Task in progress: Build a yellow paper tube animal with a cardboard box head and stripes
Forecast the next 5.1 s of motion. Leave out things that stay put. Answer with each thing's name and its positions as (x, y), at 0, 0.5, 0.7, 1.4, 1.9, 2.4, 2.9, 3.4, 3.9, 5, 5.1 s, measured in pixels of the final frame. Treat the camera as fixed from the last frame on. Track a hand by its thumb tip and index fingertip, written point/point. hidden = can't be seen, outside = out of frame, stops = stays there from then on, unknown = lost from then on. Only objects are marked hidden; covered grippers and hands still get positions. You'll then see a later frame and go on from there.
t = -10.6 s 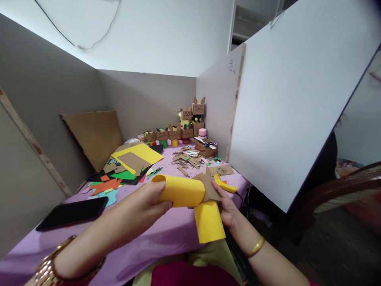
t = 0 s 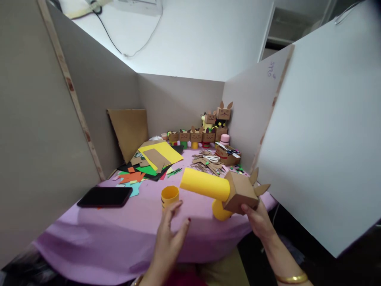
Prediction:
yellow tube animal with cardboard head: (227, 190) (202, 187) (203, 187) (220, 194) (219, 180) (194, 186) stops
short striped yellow paper tube: (170, 197) (170, 197) (170, 197) (170, 197) (170, 197) (169, 201) (170, 202) (171, 204) stops
left hand: (186, 219)/(180, 203) (162, 206)/(153, 195) (163, 212)/(154, 198) (176, 206)/(166, 182) (174, 204)/(160, 185) (175, 205)/(167, 192) (175, 204)/(167, 191) (172, 205)/(157, 185) (175, 205)/(163, 184) (165, 203)/(168, 196) (165, 203)/(168, 196)
right hand: (240, 205)/(243, 184) (215, 194)/(218, 177) (216, 194)/(219, 177) (235, 190)/(217, 191) (233, 186)/(231, 176) (207, 190)/(210, 173) (207, 195)/(210, 175) stops

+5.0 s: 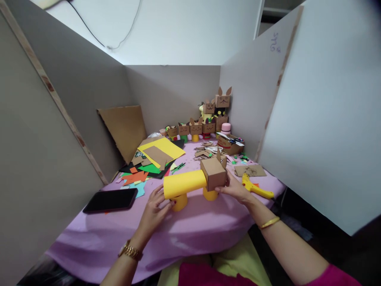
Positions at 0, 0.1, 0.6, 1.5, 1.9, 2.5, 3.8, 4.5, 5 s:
yellow tube animal with cardboard head: (202, 180) (203, 179) (202, 177) (209, 171) (212, 171) (212, 173) (215, 173) (214, 173) (210, 175)
left hand: (172, 200)/(175, 193) (173, 200)/(175, 193) (173, 200)/(171, 189) (184, 204)/(171, 183) (182, 208)/(165, 182) (185, 205)/(168, 180) (177, 185)/(179, 187) (180, 206)/(160, 186) (181, 206)/(157, 187)
right hand: (216, 189)/(216, 164) (215, 189)/(215, 164) (214, 186)/(213, 165) (217, 179)/(216, 167) (220, 180)/(219, 165) (220, 181)/(220, 168) (223, 180)/(224, 166) (223, 181)/(222, 168) (218, 184)/(219, 171)

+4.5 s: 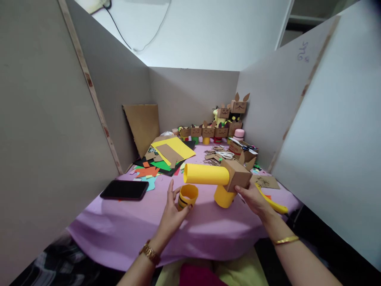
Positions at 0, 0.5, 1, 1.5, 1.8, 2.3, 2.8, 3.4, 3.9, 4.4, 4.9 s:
yellow tube animal with cardboard head: (226, 176) (221, 178) (216, 183) stops
left hand: (190, 204)/(172, 182) (190, 205)/(168, 182) (188, 206)/(169, 182) (182, 203)/(180, 188) (184, 203)/(175, 181) (186, 201)/(174, 179) (185, 200)/(176, 183) (184, 201)/(184, 190) (189, 207)/(176, 185) (192, 207)/(177, 183) (191, 203)/(178, 182)
right hand: (235, 186)/(234, 172) (230, 188)/(230, 175) (226, 193)/(226, 176) (226, 193)/(227, 177) (224, 193)/(225, 177) (227, 186)/(222, 169) (230, 189)/(225, 168) (239, 192)/(240, 170) (244, 208)/(249, 193) (224, 193)/(252, 177) (222, 180)/(250, 170)

